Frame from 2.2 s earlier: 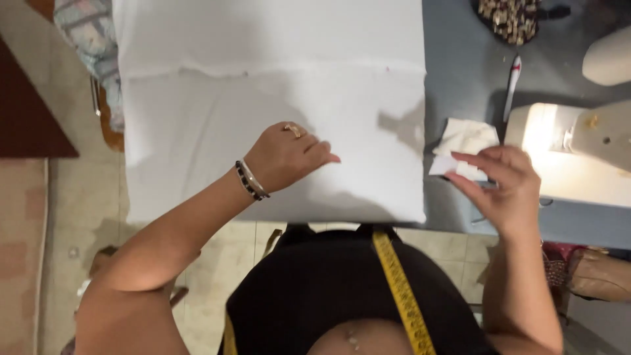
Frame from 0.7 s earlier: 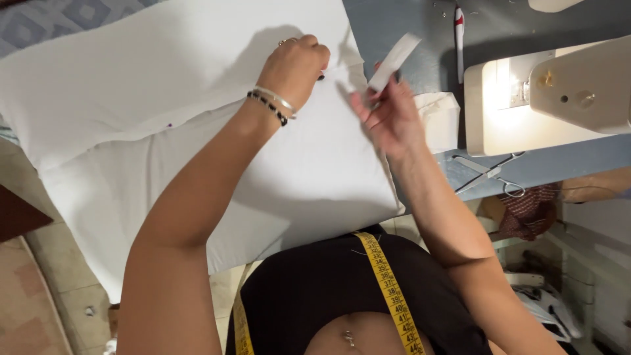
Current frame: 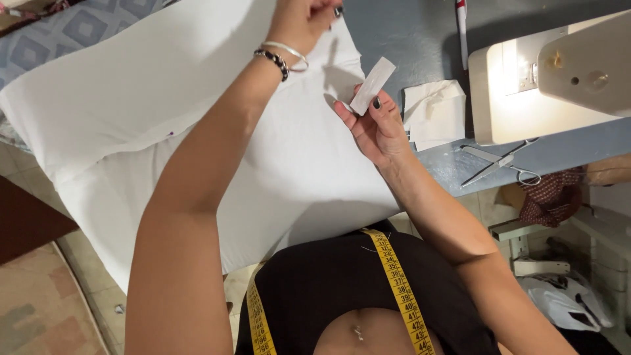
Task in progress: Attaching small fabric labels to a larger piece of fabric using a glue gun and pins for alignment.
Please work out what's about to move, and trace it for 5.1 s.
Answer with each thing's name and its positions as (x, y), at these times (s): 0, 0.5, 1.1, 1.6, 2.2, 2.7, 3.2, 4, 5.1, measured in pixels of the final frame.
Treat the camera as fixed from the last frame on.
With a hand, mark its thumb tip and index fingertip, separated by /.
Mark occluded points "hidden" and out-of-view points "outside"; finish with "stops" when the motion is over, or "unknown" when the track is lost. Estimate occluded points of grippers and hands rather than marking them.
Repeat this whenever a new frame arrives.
small white fabric label: (373, 86) (374, 86) (336, 87) (302, 74) (298, 73) hidden hidden hidden (294, 80)
red-headed sewing pin: (331, 29) (332, 14) stops
large white fabric: (202, 133) (202, 133) (204, 145) (199, 146) (198, 147) (200, 146) (199, 145) (188, 153) (196, 149)
left hand: (333, 13)/(334, 20) (291, 52)/(299, 27) (263, 76)/(284, 72) (269, 63)/(284, 65) (274, 67)/(286, 73) (318, 106)/(306, 75) (320, 116)/(298, 78) (312, 122)/(293, 88) (268, 78)/(281, 74)
right hand: (372, 103)/(363, 96) (376, 104)/(366, 97) (341, 91)/(342, 72) (320, 71)/(318, 59) (314, 66)/(311, 62) (315, 84)/(306, 67) (315, 91)/(308, 69) (320, 95)/(313, 76) (306, 95)/(297, 92)

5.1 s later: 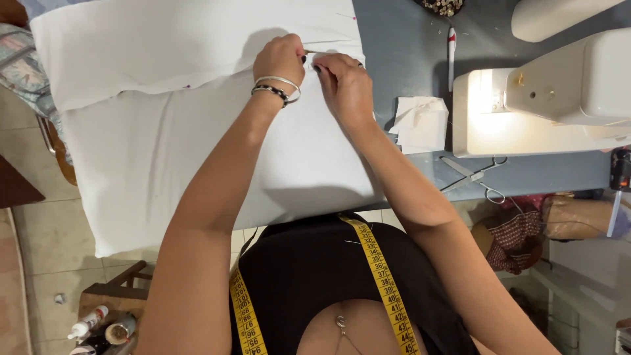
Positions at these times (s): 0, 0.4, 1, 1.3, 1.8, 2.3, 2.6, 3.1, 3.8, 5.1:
small white fabric label: (312, 60) (309, 57) (308, 61) (307, 62) (310, 59) (311, 62) (383, 43) hidden hidden hidden
large white fabric: (207, 108) (210, 109) (209, 121) (212, 122) (210, 119) (210, 120) (211, 122) (211, 117) stops
left hand: (287, 59)/(299, 58) (296, 58)/(304, 65) (293, 69)/(303, 61) (297, 69)/(304, 61) (303, 65)/(307, 59) (306, 66)/(306, 65) (305, 68)/(306, 68) (304, 60)/(308, 55) (341, 101)/(336, 63) (318, 108)/(302, 66)
right hand: (321, 69)/(314, 64) (308, 66)/(315, 59) (312, 67)/(306, 61) (317, 68)/(314, 63) (314, 69)/(312, 61) (321, 61)/(319, 63) (391, 50)/(395, 51) (347, 80)/(330, 60) (354, 47)/(355, 48) (303, 49)/(312, 45)

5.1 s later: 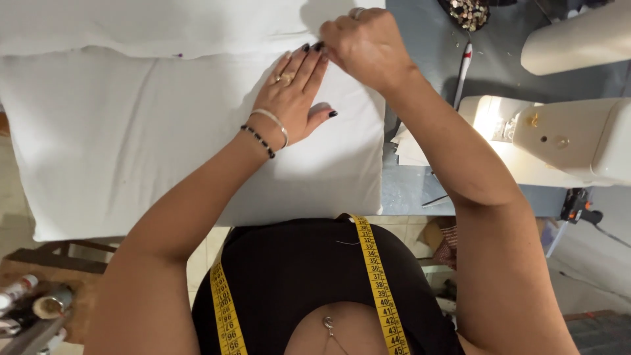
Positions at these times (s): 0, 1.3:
left hand: (331, 110)/(322, 60) (335, 78)/(351, 66)
right hand: (327, 41)/(339, 39) (371, 42)/(350, 36)

